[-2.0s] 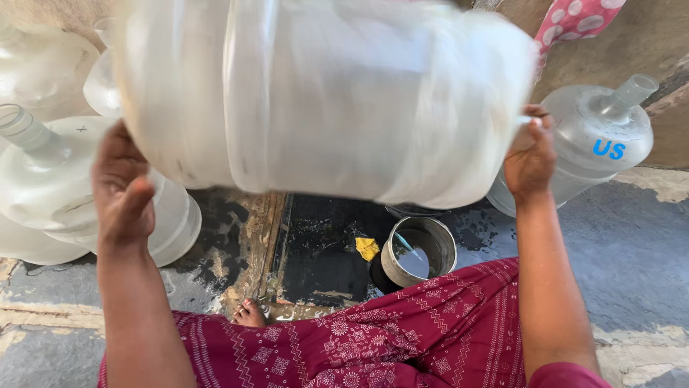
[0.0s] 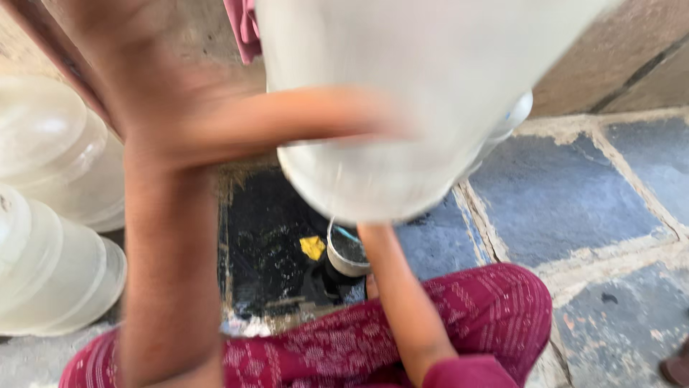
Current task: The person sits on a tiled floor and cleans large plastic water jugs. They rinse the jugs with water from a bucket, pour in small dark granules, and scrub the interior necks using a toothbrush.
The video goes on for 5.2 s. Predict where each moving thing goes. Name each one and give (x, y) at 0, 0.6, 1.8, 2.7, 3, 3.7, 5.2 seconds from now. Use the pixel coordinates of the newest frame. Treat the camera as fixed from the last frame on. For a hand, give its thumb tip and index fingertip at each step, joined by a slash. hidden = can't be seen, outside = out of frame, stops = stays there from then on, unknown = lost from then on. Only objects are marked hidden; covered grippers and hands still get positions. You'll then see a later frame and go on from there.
large clear plastic water jug: (398, 86) (374, 97) (366, 85) (380, 81) (338, 78) (315, 91) (400, 58)
left hand: (253, 118)/outside (376, 195)/(338, 157) (386, 176)/(348, 149) (381, 202)/(358, 181) (381, 206)/(360, 188) (372, 202)/(356, 189) (373, 166)/(363, 156)
right hand: (376, 163)/(362, 158) (376, 168)/(366, 164) (382, 160)/(372, 153) (389, 176)/(382, 167) (388, 174)/(381, 165) (392, 170)/(384, 159) (377, 151)/(365, 141)

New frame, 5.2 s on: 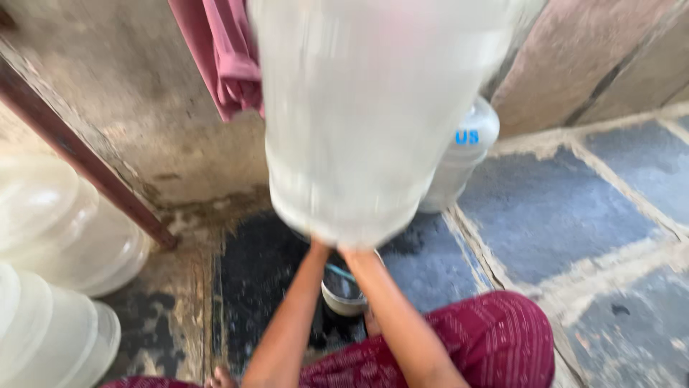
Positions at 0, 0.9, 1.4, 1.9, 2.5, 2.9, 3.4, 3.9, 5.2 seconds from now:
large clear plastic water jug: (366, 108) (341, 125) (212, 143) (225, 217) (223, 238) (235, 244) stops
white plastic mug: hidden hidden (355, 195) (355, 195) (337, 192) (324, 191) (263, 138) (183, 137) (210, 139)
left hand: (349, 210)/(340, 201) (358, 211)/(351, 198) (343, 179)/(334, 171) (212, 177)/(249, 166) (184, 200)/(201, 218) (200, 205)/(187, 210) (236, 210)/(193, 196) (238, 212)/(192, 195) (240, 219)/(195, 200)
right hand: (353, 194)/(340, 186) (358, 201)/(349, 197) (354, 218)/(345, 225) (342, 247)/(348, 254) (339, 184)/(359, 163) (339, 183)/(345, 189) (287, 174)/(292, 169) (241, 165)/(245, 167) (261, 168)/(262, 168)

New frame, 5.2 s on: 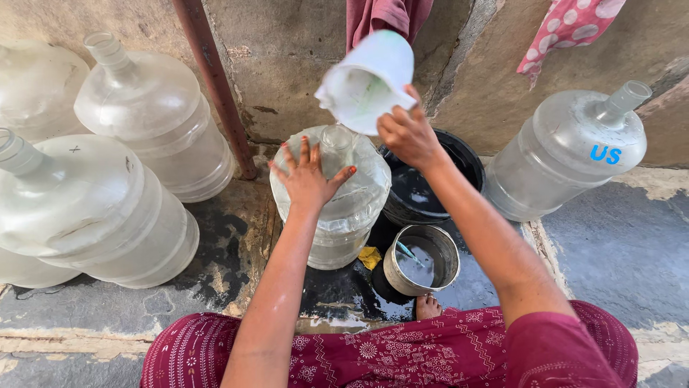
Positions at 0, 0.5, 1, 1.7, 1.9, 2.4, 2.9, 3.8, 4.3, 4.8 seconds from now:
large clear plastic water jug: (332, 197) (329, 191) (349, 166) (349, 129) (337, 109) (308, 209) (323, 112) (309, 115) (306, 173) (318, 145)
white plastic mug: (369, 83) (450, 167) stops
left hand: (354, 172)/(314, 140) (272, 207)/(276, 202) (268, 235)/(281, 231) (243, 217)/(256, 194) (183, 175)/(180, 139) (243, 151)/(206, 171) (227, 135)/(182, 84) (196, 165)/(137, 103) (211, 152)/(193, 145) (228, 159)/(190, 123)
right hand: (388, 125)/(388, 126) (383, 159)/(408, 131) (393, 80)/(406, 55) (413, 26)/outside (548, 80)/(545, 60) (437, 201)/(428, 229) (494, 159)/(470, 149) (474, 160)/(451, 149) (441, 186)/(433, 181) (461, 166)/(438, 164)

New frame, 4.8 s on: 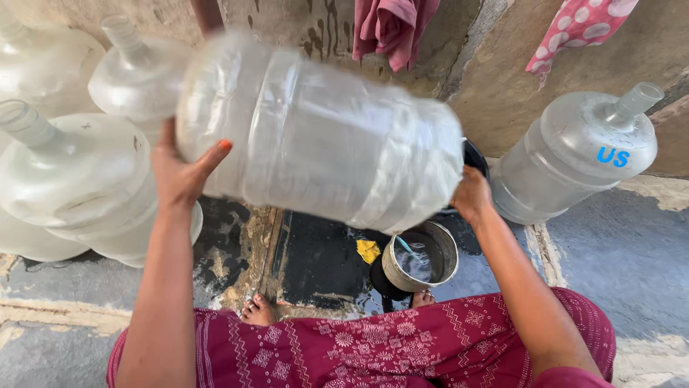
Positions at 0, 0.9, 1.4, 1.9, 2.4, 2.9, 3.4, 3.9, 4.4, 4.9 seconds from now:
large clear plastic water jug: (321, 140) (325, 134) (356, 88) (410, 98) (408, 83) (483, 114) (504, 138) (488, 90) (585, 138) (500, 61)
left hand: (227, 149)/(192, 113) (287, 144)/(219, 71) unknown
right hand: (464, 166)/(442, 163) (410, 161)/(387, 151) (357, 156)/(338, 151) (360, 171)/(344, 164) (375, 167)/(361, 159) (428, 189)/(416, 178) (448, 219)/(438, 207) (463, 180)/(453, 168) (492, 192)/(482, 176) (477, 183)/(468, 169)

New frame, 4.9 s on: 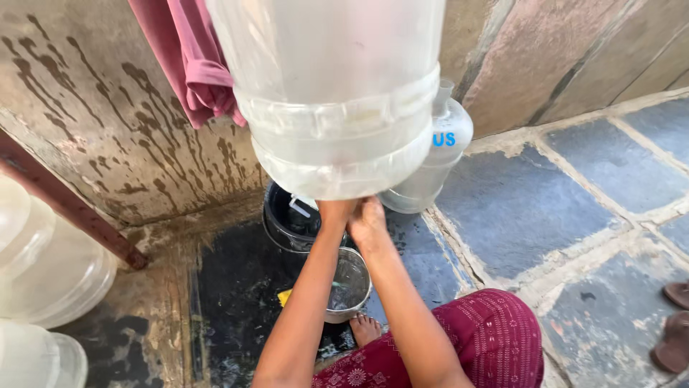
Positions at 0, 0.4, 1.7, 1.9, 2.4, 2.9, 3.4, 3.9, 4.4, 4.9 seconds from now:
large clear plastic water jug: (334, 70) (347, 100) (309, 67) (322, 108) (335, 73) (335, 67) (322, 76) (384, 111) (371, 113) (182, 185)
left hand: (368, 179)/(330, 161) (357, 199)/(325, 184) (358, 174)/(333, 159) (347, 201)/(331, 189) (359, 161)/(329, 148) (363, 171)/(353, 157) (346, 167)/(325, 158) (342, 200)/(331, 196) (342, 195)/(331, 192) (336, 172)/(326, 168)
right hand: (361, 178)/(350, 169) (345, 190)/(335, 181) (361, 173)/(351, 164) (350, 184)/(337, 177) (358, 178)/(340, 174) (351, 173)/(341, 162) (348, 179)/(335, 172) (348, 179)/(334, 172) (352, 185)/(339, 177) (338, 222)/(331, 222)

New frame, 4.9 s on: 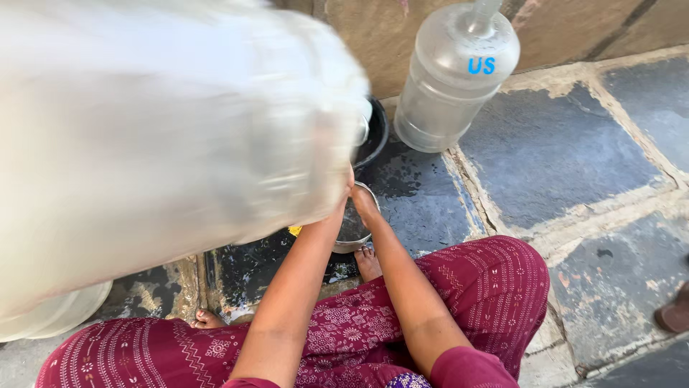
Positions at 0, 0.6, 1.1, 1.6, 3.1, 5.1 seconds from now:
large clear plastic water jug: (183, 140) (193, 168) (205, 193) (205, 193) (205, 193) (219, 142)
white plastic mug: (364, 121) (364, 121) (348, 119) (324, 127) (178, 54) (339, 145)
left hand: (345, 134)/(335, 129) (158, 141)/(205, 123) (140, 148)/(198, 137) (161, 165)/(162, 174) (219, 168)/(162, 154) (158, 251)/(178, 234)
right hand: (348, 187)/(341, 185) (341, 184)/(340, 186) (330, 138)/(332, 136) (317, 134)/(329, 127) (178, 117)/(191, 112) unknown

